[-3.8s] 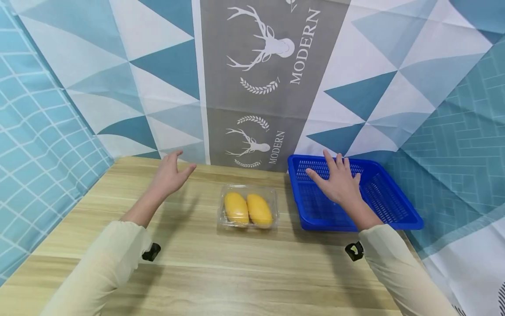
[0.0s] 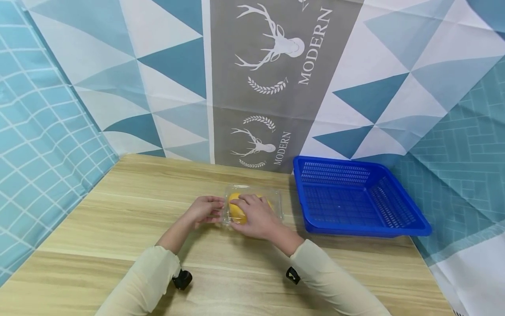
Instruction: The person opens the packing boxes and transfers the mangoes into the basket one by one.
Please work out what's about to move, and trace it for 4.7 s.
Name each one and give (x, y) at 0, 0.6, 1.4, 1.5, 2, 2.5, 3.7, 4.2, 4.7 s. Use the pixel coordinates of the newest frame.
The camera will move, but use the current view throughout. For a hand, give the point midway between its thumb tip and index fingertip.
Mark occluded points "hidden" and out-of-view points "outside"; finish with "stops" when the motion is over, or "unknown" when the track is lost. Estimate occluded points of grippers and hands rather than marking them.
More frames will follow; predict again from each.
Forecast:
left hand: (218, 204) (218, 205) (218, 205) (218, 205) (219, 205) (220, 204) (216, 187) (221, 177) (221, 173)
right hand: (225, 214) (223, 218) (229, 221) (229, 220) (229, 216) (235, 221) (273, 203) (280, 178) (280, 173)

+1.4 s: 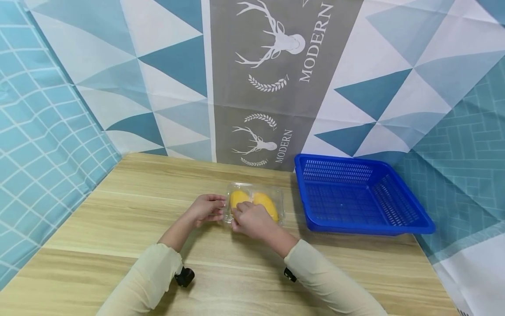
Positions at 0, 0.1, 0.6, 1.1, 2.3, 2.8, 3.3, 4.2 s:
left hand: (219, 203) (220, 203) (221, 203) (222, 202) (218, 185) (223, 176) (223, 171) (223, 177)
right hand: (230, 219) (230, 218) (230, 214) (236, 219) (274, 201) (281, 176) (281, 172) (277, 179)

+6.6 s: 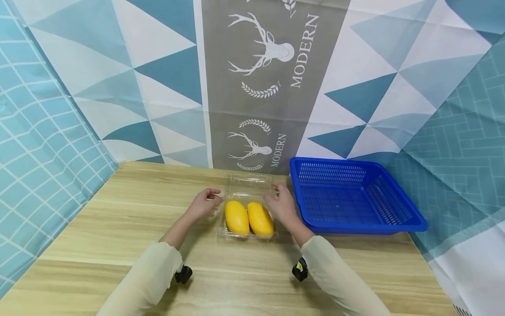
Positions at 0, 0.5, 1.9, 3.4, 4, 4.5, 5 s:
right hand: (264, 189) (261, 194) (249, 208) (249, 215) stops

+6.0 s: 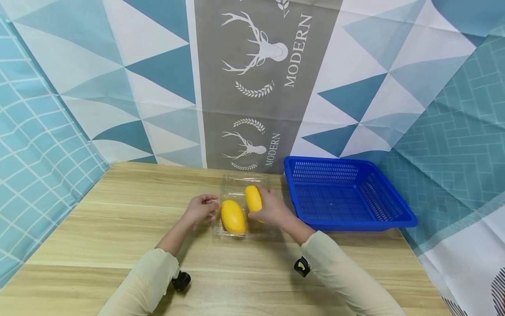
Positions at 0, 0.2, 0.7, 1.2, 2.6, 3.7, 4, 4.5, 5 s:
yellow mango: (256, 203) (259, 200) (266, 196) (273, 190) (293, 183) (304, 184) (306, 185) (308, 186) (312, 188)
right hand: (248, 201) (251, 197) (256, 192) (264, 187) (285, 178) (298, 178) (300, 180) (302, 182) (306, 182)

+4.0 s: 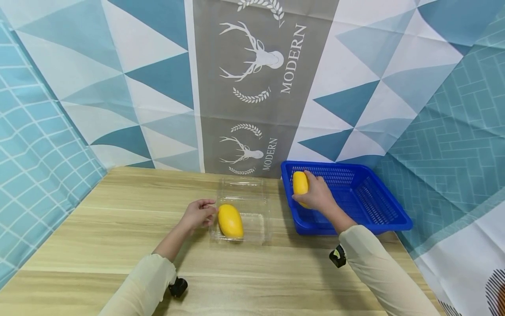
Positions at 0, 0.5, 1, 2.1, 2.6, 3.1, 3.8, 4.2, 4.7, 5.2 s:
yellow mango: (302, 189) (304, 190) (308, 191) (315, 192) (318, 191) (322, 190) (325, 189) stops
right hand: (296, 183) (299, 185) (303, 186) (310, 186) (313, 185) (317, 185) (321, 185) stops

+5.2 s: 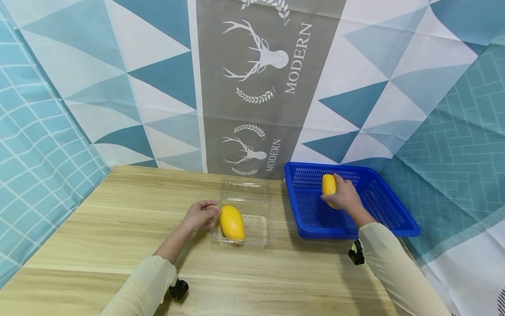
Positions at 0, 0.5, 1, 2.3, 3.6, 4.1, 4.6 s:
yellow mango: (331, 191) (331, 192) (330, 193) (330, 195) (328, 200) (326, 203) (326, 205)
right hand: (327, 185) (327, 186) (326, 187) (326, 190) (324, 195) (322, 198) (321, 201)

